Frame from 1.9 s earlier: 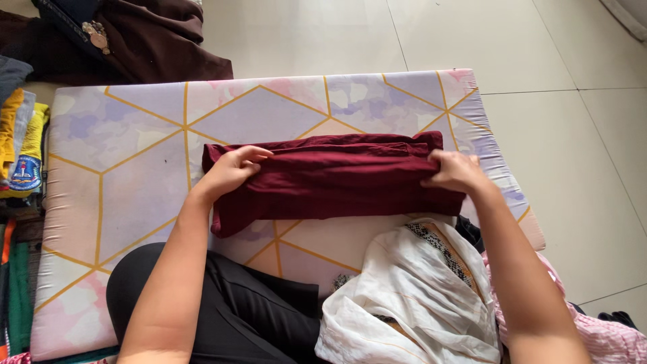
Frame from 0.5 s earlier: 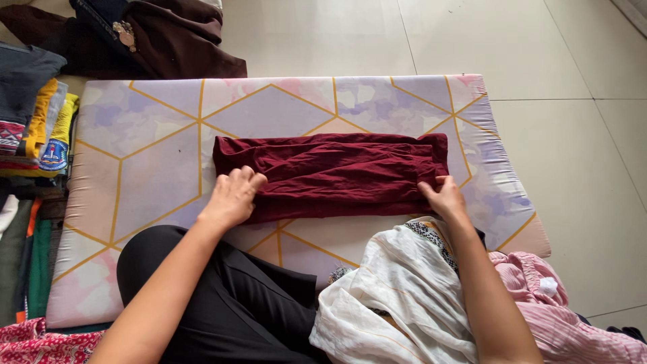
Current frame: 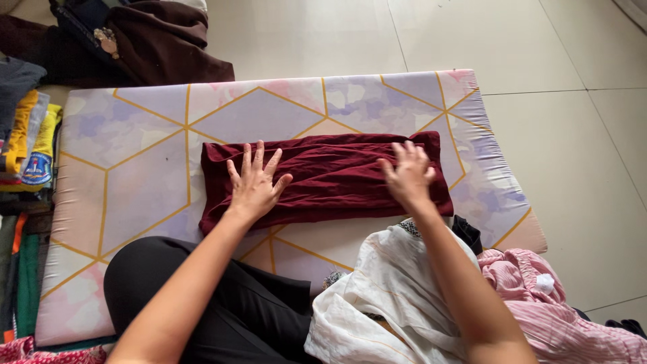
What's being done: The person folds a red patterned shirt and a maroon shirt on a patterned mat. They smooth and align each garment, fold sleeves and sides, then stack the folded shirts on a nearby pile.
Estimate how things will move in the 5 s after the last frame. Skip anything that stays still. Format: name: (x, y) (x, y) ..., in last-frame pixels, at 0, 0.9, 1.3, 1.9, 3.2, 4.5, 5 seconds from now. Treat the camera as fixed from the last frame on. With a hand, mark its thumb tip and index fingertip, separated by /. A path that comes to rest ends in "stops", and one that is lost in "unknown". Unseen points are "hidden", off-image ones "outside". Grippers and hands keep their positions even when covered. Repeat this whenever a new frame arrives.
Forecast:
maroon shirt: (323, 180) (334, 177) (315, 180) (303, 170) (293, 172) stops
left hand: (286, 179)/(273, 152) (238, 140)/(234, 141) (373, 158)/(370, 134) (325, 133)/(352, 135) (326, 184)/(312, 169) (303, 180)/(295, 185) (306, 156)/(296, 161)
right hand: (381, 164)/(398, 146) (436, 134)/(441, 137) (433, 160)/(451, 172) (346, 165)/(355, 133) (368, 198)/(376, 196) (370, 206)/(379, 200) (370, 193)/(377, 193)

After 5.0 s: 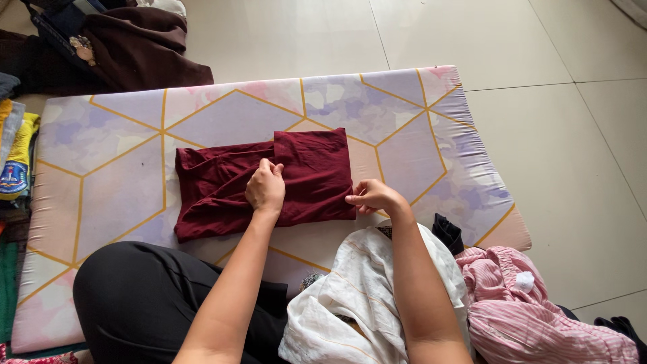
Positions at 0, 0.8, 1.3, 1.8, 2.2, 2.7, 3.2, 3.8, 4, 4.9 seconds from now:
left hand: (280, 163)/(271, 169) (276, 150)/(265, 150) (266, 151)/(259, 152) (338, 180)/(326, 150) (334, 177)/(318, 146) (303, 154)/(301, 129) (286, 135)/(270, 118) (272, 131)/(266, 146) (280, 148)/(270, 146) (307, 174)/(292, 151)
right hand: (347, 198)/(355, 198) (348, 193)/(354, 198) (350, 186)/(355, 192) (347, 154)/(351, 156) (345, 144)/(350, 146) (317, 153)/(324, 134) (314, 155)/(326, 135) (289, 222)/(287, 178) (278, 220)/(268, 194) (329, 166)/(349, 152)

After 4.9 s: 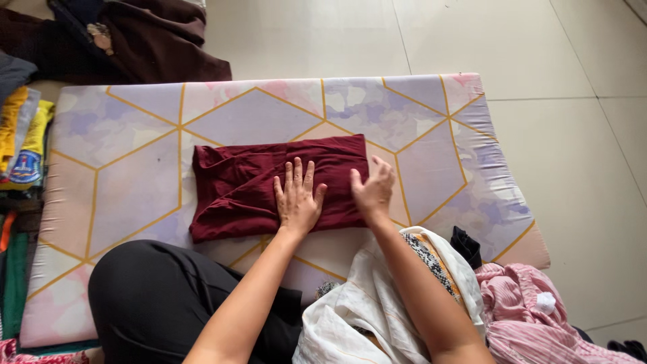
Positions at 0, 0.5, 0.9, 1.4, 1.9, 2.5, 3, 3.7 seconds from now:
maroon shirt: (278, 188) (260, 186) (225, 187) (225, 191) (225, 191) (231, 196) (150, 238) outside
left hand: (325, 184)/(309, 160) (276, 165)/(279, 159) (197, 175)/(175, 169) (227, 175)/(208, 154) (205, 182)/(179, 176) (212, 191)/(200, 199) (67, 259)/(102, 226) outside
right hand: (346, 176)/(367, 163) (300, 195)/(311, 168) (194, 228)/(192, 214) (233, 172)/(245, 151) (237, 211)/(246, 184) (262, 212)/(266, 199) (209, 236)/(187, 216) outside

